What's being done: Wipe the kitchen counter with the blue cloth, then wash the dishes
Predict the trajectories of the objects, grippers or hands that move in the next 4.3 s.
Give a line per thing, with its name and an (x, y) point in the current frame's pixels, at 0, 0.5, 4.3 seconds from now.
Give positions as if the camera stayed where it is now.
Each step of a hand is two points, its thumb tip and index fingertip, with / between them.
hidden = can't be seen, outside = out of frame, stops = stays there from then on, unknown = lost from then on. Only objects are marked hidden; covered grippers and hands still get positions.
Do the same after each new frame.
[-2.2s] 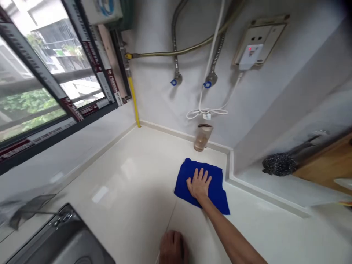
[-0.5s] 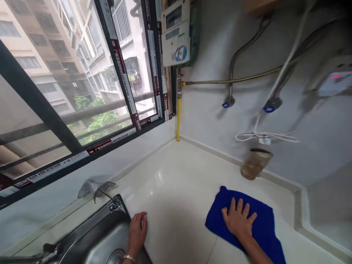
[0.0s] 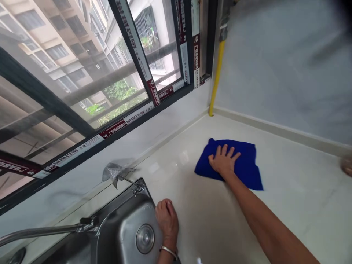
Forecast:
blue cloth: (230, 163) (161, 178) (172, 158)
right hand: (213, 156)/(220, 148) (151, 183)/(145, 175) (159, 159)/(163, 148)

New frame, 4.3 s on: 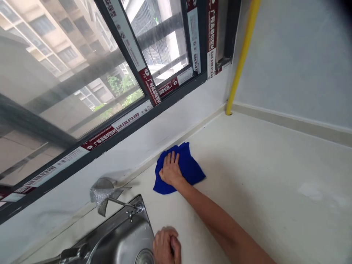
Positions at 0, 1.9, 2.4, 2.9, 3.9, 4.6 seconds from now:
blue cloth: (178, 169) (175, 259) (156, 200) (161, 214) outside outside
right hand: (162, 170)/(166, 156) (160, 251)/(152, 231) (143, 202)/(140, 198) (148, 220)/(142, 205) outside outside

